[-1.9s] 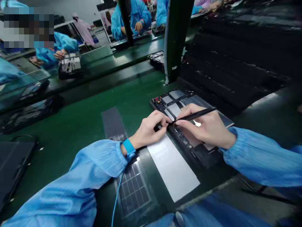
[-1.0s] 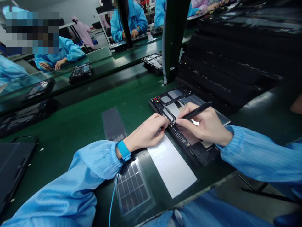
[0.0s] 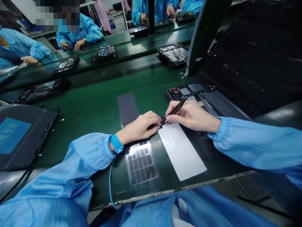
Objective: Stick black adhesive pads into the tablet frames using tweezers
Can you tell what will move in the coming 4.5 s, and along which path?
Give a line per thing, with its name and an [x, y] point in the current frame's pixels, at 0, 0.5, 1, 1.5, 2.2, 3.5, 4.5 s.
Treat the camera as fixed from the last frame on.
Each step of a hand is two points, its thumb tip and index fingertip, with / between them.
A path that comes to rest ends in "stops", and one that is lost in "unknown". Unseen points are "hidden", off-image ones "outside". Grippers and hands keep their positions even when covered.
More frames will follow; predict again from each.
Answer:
black tweezers: [175, 110] [225, 94] [216, 103] [170, 77] [128, 102] [189, 89] [191, 88]
left hand: [160, 127]/[162, 129] [167, 122]/[168, 122] [176, 124]/[178, 123] [153, 115]/[156, 115] [128, 133]/[131, 102] [183, 132]/[182, 123] [178, 131]/[183, 131]
right hand: [166, 119]/[168, 118] [199, 102]/[208, 106] [194, 108]/[202, 113] [156, 91]/[160, 91] [120, 111]/[123, 112] [181, 98]/[185, 102] [183, 93]/[184, 95]

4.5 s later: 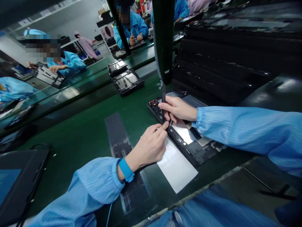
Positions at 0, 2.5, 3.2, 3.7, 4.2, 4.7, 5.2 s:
black tweezers: [163, 101] [123, 85] [199, 89] [233, 103] [150, 129] [150, 130] [179, 110]
open black tablet frame: [127, 81] [111, 92] [166, 108] [175, 128] stops
left hand: [162, 143]/[167, 141] [110, 103]/[104, 108] [157, 157]/[160, 140] [145, 145]/[146, 136] [142, 145]/[145, 136] [142, 144]/[146, 135] [141, 142]/[147, 132]
right hand: [158, 106]/[160, 108] [121, 86]/[123, 89] [192, 92]/[206, 105] [201, 104]/[201, 116] [142, 140]/[145, 139] [144, 140]/[147, 138] [163, 118]/[173, 120]

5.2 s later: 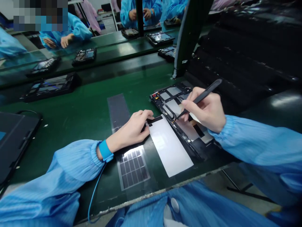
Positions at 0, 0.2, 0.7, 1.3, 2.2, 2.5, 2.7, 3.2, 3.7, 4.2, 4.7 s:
black tweezers: [200, 98] [197, 104] [196, 115] [154, 105] [132, 114] [132, 105] [167, 66] [167, 98] [167, 96] stops
left hand: [147, 126]/[156, 117] [154, 126]/[167, 113] [157, 130]/[171, 119] [128, 119]/[131, 116] [128, 131]/[119, 123] [127, 131]/[119, 123] [129, 121]/[119, 120] [163, 134]/[163, 133] [163, 135]/[166, 139] [163, 139]/[169, 141] [168, 141]/[175, 130]
right hand: [179, 104]/[189, 108] [178, 109]/[187, 114] [176, 119]/[181, 122] [141, 117]/[145, 115] [122, 123]/[130, 121] [121, 109]/[129, 110] [149, 84]/[159, 89] [161, 101]/[166, 106] [162, 100]/[166, 105] [163, 97]/[165, 101] [163, 95]/[168, 100]

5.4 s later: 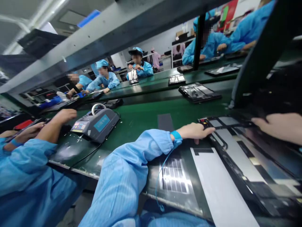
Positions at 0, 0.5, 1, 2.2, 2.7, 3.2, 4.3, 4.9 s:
black tweezers: [249, 116] [268, 111] [236, 122] [189, 98] [196, 95] [207, 92] [209, 139] [235, 133]
open black tablet frame: [252, 158] [221, 123] [148, 100] [131, 103] stops
open black tablet frame: [199, 93] [199, 93] [199, 93] [179, 93] [179, 90] [186, 96] [243, 147] [243, 147]
left hand: [217, 130]/[202, 140] [199, 99]/[196, 103] [145, 97]/[145, 98] [201, 153]/[204, 148] [201, 153]/[204, 148] [199, 150]/[204, 147] [193, 145]/[195, 149] [193, 145]/[196, 149]
right hand: [251, 121]/[270, 126] [256, 108]/[254, 115] [232, 124]/[236, 126] [187, 102]/[193, 99] [188, 88]/[187, 91] [201, 95]/[200, 95] [197, 145]/[198, 144] [215, 135]/[225, 139]

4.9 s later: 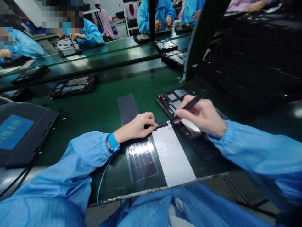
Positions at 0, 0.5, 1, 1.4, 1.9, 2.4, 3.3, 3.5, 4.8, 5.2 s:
black tweezers: [188, 107] [200, 106] [200, 114] [176, 92] [146, 112] [145, 112] [180, 86] [175, 98] [173, 93] [174, 94]
left hand: [155, 127]/[158, 129] [167, 124]/[166, 122] [167, 129]/[169, 130] [154, 116]/[155, 118] [140, 128]/[131, 119] [142, 128]/[130, 119] [145, 116]/[133, 117] [163, 115]/[161, 115] [169, 131]/[171, 132] [170, 134]/[173, 136]
right hand: [172, 114]/[180, 115] [183, 109]/[189, 113] [183, 117]/[188, 120] [161, 101]/[163, 101] [139, 119]/[143, 120] [139, 117]/[142, 119] [168, 92]/[174, 96] [171, 102]/[176, 107] [168, 97]/[171, 101] [169, 96]/[171, 99]

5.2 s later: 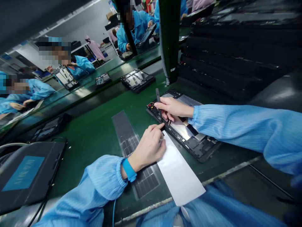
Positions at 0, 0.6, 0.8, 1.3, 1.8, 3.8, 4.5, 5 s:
black tweezers: [159, 102] [173, 75] [174, 77] [176, 80] [171, 97] hidden [148, 128] [176, 106]
open black tablet frame: [184, 125] [184, 125] [187, 124] [144, 102] [86, 110] [64, 125] stops
left hand: [163, 142]/[166, 144] [165, 125]/[159, 132] [159, 109]/[152, 124] [115, 89]/[116, 90] [84, 107]/[84, 108] [148, 144]/[152, 141] [152, 149]/[148, 130] [153, 144]/[151, 129]
right hand: [154, 105]/[157, 108] [168, 88]/[177, 94] [174, 94]/[181, 95] [173, 87]/[176, 94] [167, 100]/[173, 101] unknown

